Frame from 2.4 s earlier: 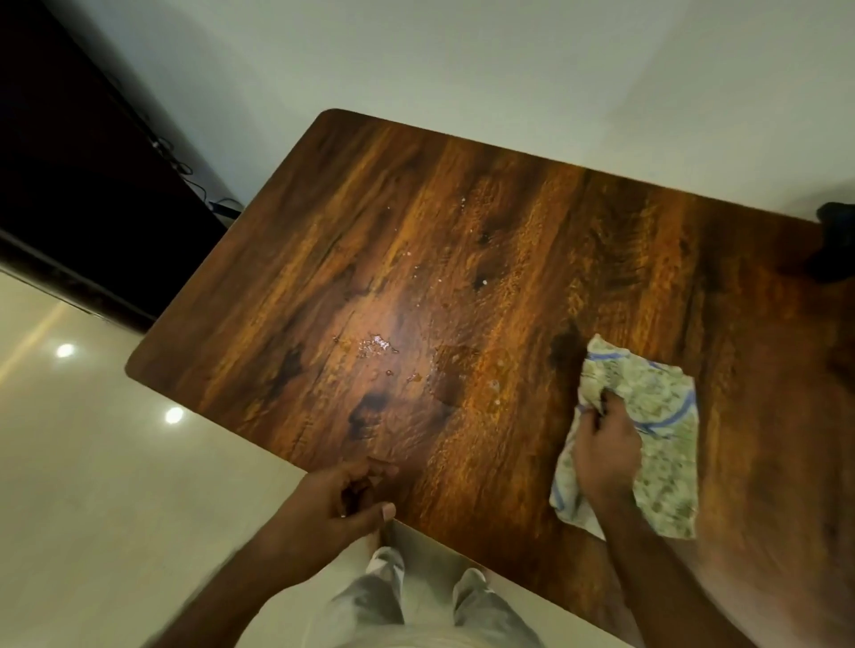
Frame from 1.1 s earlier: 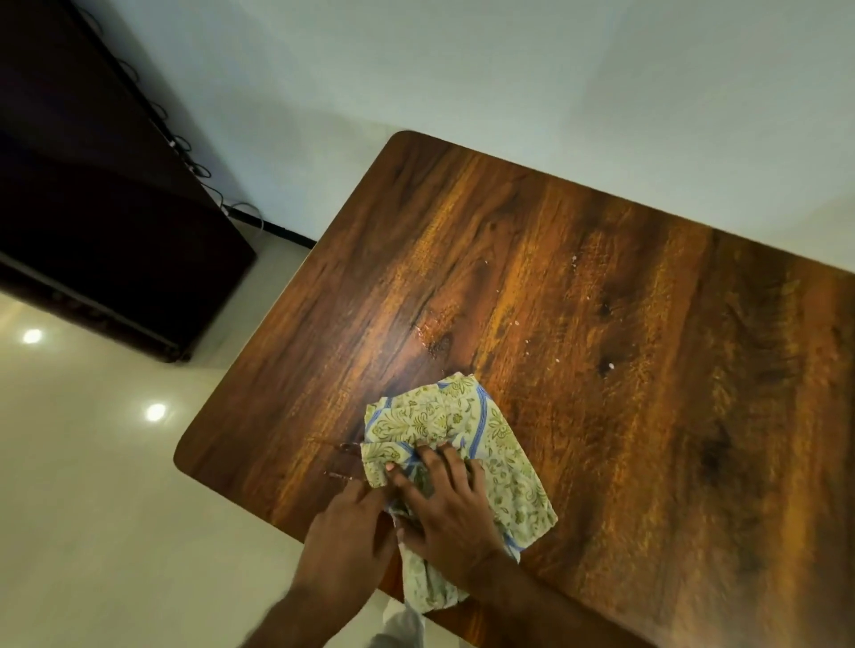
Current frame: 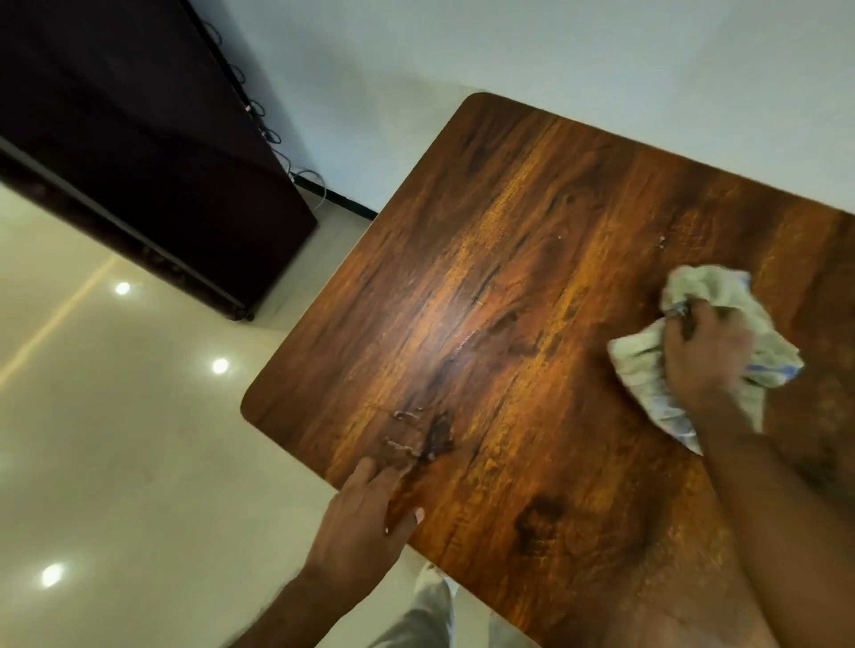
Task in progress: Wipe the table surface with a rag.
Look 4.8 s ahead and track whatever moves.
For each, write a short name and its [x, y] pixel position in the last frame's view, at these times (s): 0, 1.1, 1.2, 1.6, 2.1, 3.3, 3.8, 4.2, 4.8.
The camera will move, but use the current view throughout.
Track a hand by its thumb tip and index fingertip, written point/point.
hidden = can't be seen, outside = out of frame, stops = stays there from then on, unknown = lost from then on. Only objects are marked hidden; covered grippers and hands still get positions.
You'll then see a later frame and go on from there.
green floral rag with blue stripes: [705, 354] [807, 286] [814, 281] [530, 217] [373, 344] [320, 383] [480, 503] outside outside
left hand: [423, 496]/[410, 451] [402, 424]/[395, 404] [424, 456]/[415, 436] [377, 381]/[368, 361] [332, 356]/[318, 330] [244, 428]/[238, 405] [434, 508]/[437, 468] outside/[723, 631] outside

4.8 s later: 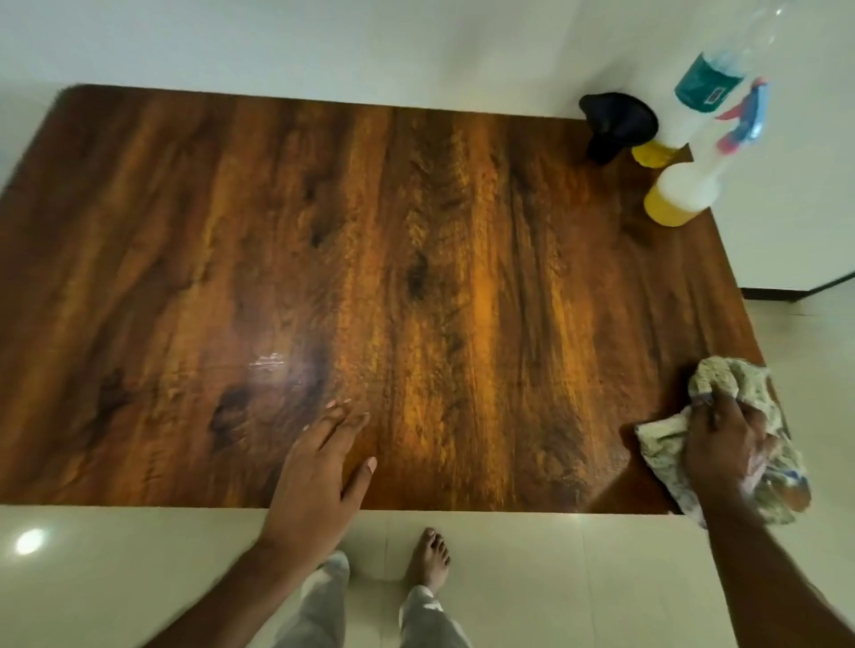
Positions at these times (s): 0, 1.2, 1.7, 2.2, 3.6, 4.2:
green floral rag with blue stripes: [725, 441] [699, 350] [491, 257] hidden [729, 349] [562, 485]
left hand: [365, 458]/[357, 410] [413, 379]/[403, 342] [395, 342]/[383, 307] unknown
right hand: [686, 400]/[696, 391] [681, 333]/[690, 321] [460, 246]/[469, 222] unknown

